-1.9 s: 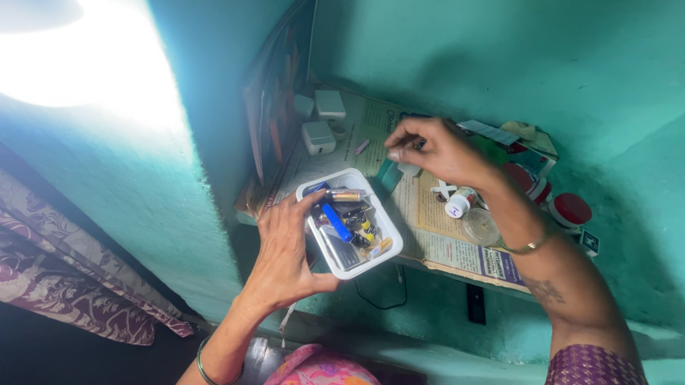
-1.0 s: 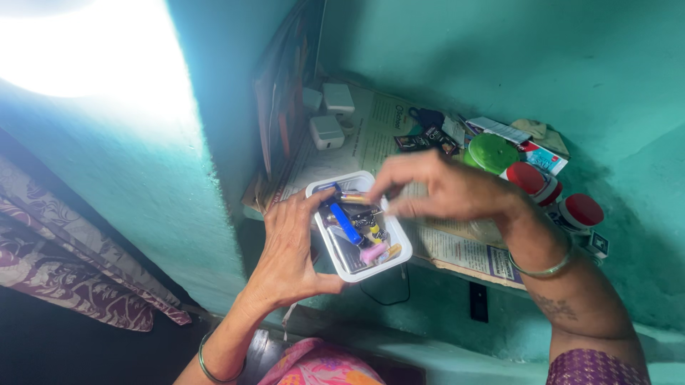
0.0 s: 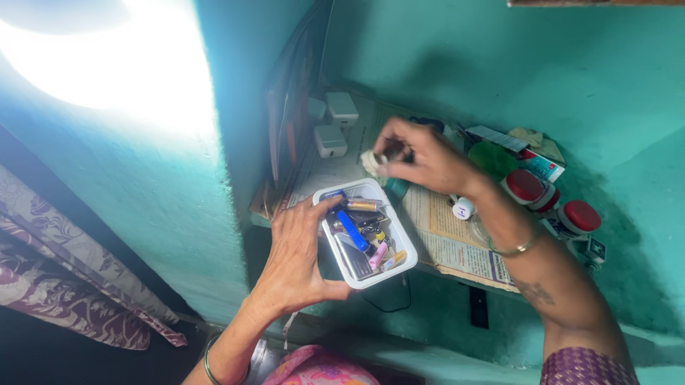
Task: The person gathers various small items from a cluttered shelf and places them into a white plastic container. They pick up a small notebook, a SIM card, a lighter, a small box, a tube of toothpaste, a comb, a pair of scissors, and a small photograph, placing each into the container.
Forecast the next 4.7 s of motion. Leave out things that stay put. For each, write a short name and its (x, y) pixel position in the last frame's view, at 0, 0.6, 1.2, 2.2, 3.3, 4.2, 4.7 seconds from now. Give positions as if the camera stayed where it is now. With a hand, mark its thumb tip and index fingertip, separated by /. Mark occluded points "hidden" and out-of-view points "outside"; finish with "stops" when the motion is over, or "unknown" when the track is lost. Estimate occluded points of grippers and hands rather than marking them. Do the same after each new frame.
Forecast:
cream tape roll: (372, 163) (383, 236) (384, 235) stops
small white tube: hidden (445, 182) (414, 163) (367, 190) stops
white printed strip packet: (497, 138) (497, 138) (497, 138) (497, 138) (497, 138) (476, 134) (428, 137)
dark blue pouch: (429, 127) (429, 127) (429, 127) (429, 127) (404, 139) (401, 145) (401, 145)
right hand: (380, 172)/(378, 154) (447, 193)/(447, 173) (437, 155)/(430, 149) (435, 125)/(440, 106) (416, 135)/(406, 126) (468, 147)/(482, 129) (497, 131)/(501, 115)

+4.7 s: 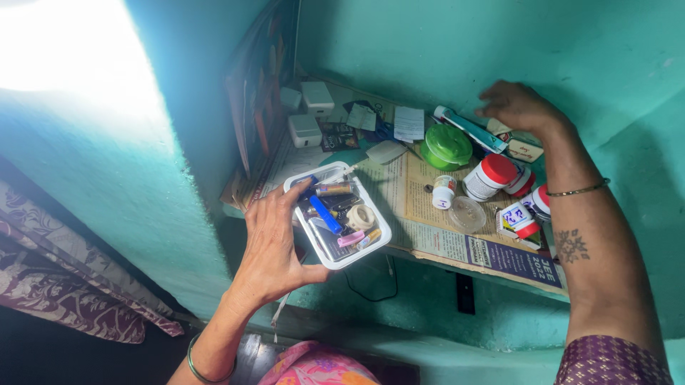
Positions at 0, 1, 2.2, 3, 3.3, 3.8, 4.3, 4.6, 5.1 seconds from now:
blue-handled scissors: (387, 134) (387, 134) (387, 134) (387, 134) (387, 134) (387, 134) (385, 125) (384, 119) (355, 128)
green round jar: (446, 147) (446, 147) (446, 147) (483, 131) (500, 140) stops
white printed strip packet: (409, 123) (409, 123) (409, 123) (409, 123) (409, 123) (377, 88) (374, 100) stops
right hand: (478, 115)/(483, 99) (460, 102)/(455, 93) (489, 101)/(489, 92) (471, 150)/(478, 110) (454, 130)/(456, 118) (401, 116)/(400, 87) (401, 143)/(402, 127) (415, 129)/(412, 123) (408, 139)/(405, 130)

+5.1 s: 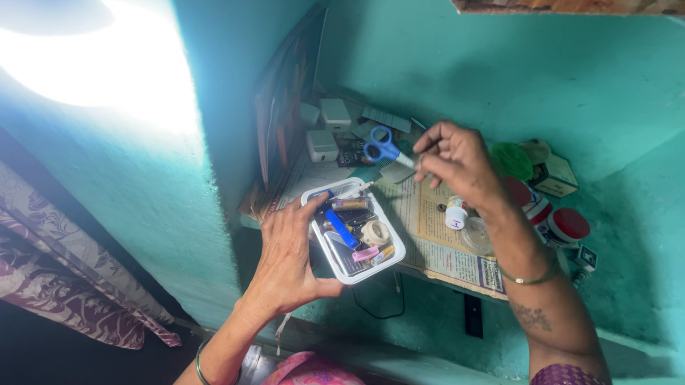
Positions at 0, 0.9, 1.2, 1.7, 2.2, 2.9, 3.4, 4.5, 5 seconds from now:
small pink clip: (366, 255) (374, 246) (375, 242) (375, 244) (376, 248) (373, 252) stops
cream tape roll: (375, 233) (383, 225) (384, 223) (383, 222) (384, 226) (381, 230) stops
blue-handled scissors: (387, 150) (409, 183) (426, 179) (435, 170) (426, 173) (409, 180) (407, 182) stops
small photograph: (453, 158) (453, 158) (453, 158) (453, 158) (453, 158) hidden hidden (442, 155) (434, 158)
translucent white plastic piece: (396, 171) (396, 171) (396, 171) (396, 171) (396, 171) (410, 170) (436, 189) (447, 189) (447, 189)
left hand: (342, 287)/(318, 193) (354, 278)/(327, 188) (355, 273)/(330, 186) (356, 276)/(329, 188) (356, 278)/(329, 190) (353, 281)/(326, 194) (349, 282)/(324, 195) stops
right hand: (424, 159)/(421, 150) (398, 211)/(394, 194) (392, 207)/(390, 194) (391, 196)/(395, 185) (387, 201)/(390, 198) (428, 148)/(427, 149) (430, 164)/(427, 160) (439, 163)/(446, 156) (442, 153)/(442, 150)

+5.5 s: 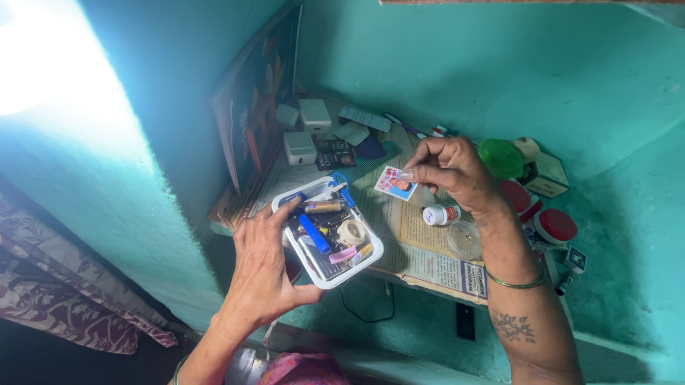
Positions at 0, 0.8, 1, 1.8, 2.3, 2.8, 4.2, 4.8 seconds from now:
white plastic container: (327, 232) (332, 227) (332, 223) (337, 217) stops
small pink clip: (342, 256) (347, 249) (349, 244) (361, 233) stops
cream tape roll: (351, 232) (354, 227) (355, 222) (359, 211) stops
blue-handled scissors: (345, 190) (347, 187) (345, 182) (342, 176) stops
small photograph: (396, 183) (394, 191) (394, 198) (388, 195) (382, 191) stops
left hand: (323, 288)/(292, 198) (328, 284)/(294, 195) (335, 275)/(293, 192) (350, 267)/(292, 194) stops
right hand: (410, 173)/(410, 174) (400, 179)/(393, 172) (396, 183)/(391, 165) (391, 167)/(389, 173) (394, 186)/(391, 170) (384, 185)/(379, 172) (393, 177)/(395, 167) (393, 188)/(396, 171)

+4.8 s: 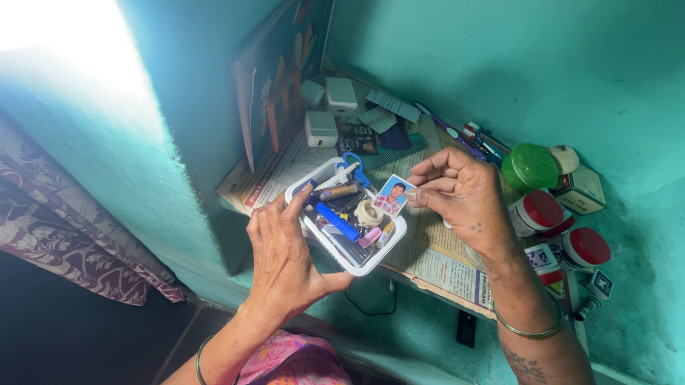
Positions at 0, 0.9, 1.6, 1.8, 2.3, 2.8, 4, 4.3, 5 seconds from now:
white plastic container: (346, 217) (345, 217) (347, 217) (345, 218) (337, 227) stops
small pink clip: (370, 237) (371, 237) (372, 237) (369, 238) (359, 250) stops
cream tape roll: (369, 213) (370, 212) (369, 212) (367, 213) (360, 224) stops
blue-handled scissors: (359, 172) (358, 171) (359, 172) (358, 172) (355, 183) stops
small photograph: (394, 196) (396, 195) (384, 210) (385, 211) (378, 221) stops
purple toothbrush: (452, 133) (452, 133) (452, 133) (452, 133) (452, 133) (453, 139) (495, 201) stops
left hand: (353, 272)/(302, 185) (357, 270)/(300, 186) (358, 272)/(302, 187) (354, 272)/(301, 187) (336, 282)/(297, 193) stops
right hand: (411, 191)/(417, 173) (409, 200)/(415, 179) (389, 215)/(395, 196) (446, 161)/(447, 150) (434, 164)/(430, 143) (462, 156)/(453, 131) (540, 145)/(568, 135) (479, 171)/(474, 156) (521, 149)/(523, 138)

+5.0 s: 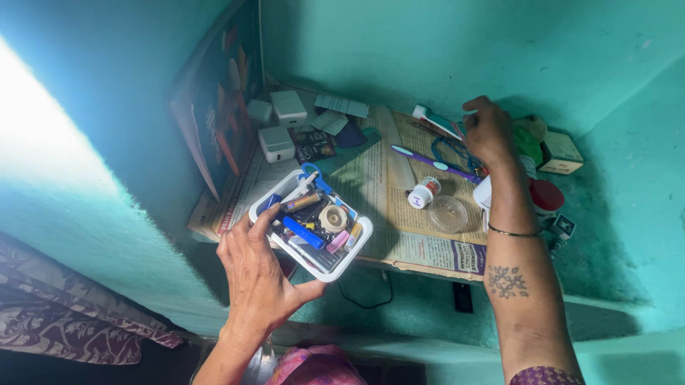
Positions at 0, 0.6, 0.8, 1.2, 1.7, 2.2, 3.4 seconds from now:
small pink clip: (337, 242) (338, 242) (339, 243) (342, 243) (338, 248) (338, 247) (334, 258)
cream tape roll: (333, 218) (333, 218) (334, 219) (338, 220) (336, 225) (337, 223) (337, 234)
small white tube: (304, 186) (304, 185) (306, 186) (310, 187) (310, 189) (311, 187) (318, 194)
blue-handled scissors: (319, 182) (319, 181) (321, 183) (326, 183) (326, 185) (329, 184) (335, 193)
small photograph: (346, 210) (346, 208) (348, 209) (353, 211) (350, 216) (352, 214) (355, 227)
black printed sachet: (314, 145) (314, 145) (314, 145) (314, 145) (314, 145) (356, 134) (362, 127)
teal comb: (350, 151) (350, 151) (350, 151) (350, 151) (350, 151) (354, 149) (371, 142)
left hand: (326, 279)/(270, 206) (329, 278)/(269, 205) (328, 279)/(270, 203) (331, 281)/(274, 206) (325, 283)/(274, 207) (324, 281)/(276, 205) (315, 289)/(281, 209)
right hand: (469, 114)/(469, 104) (456, 146)/(458, 122) (397, 135)/(395, 112) (356, 136)/(361, 125) (352, 147)/(349, 116) (359, 163)/(379, 146) (355, 102)/(361, 96)

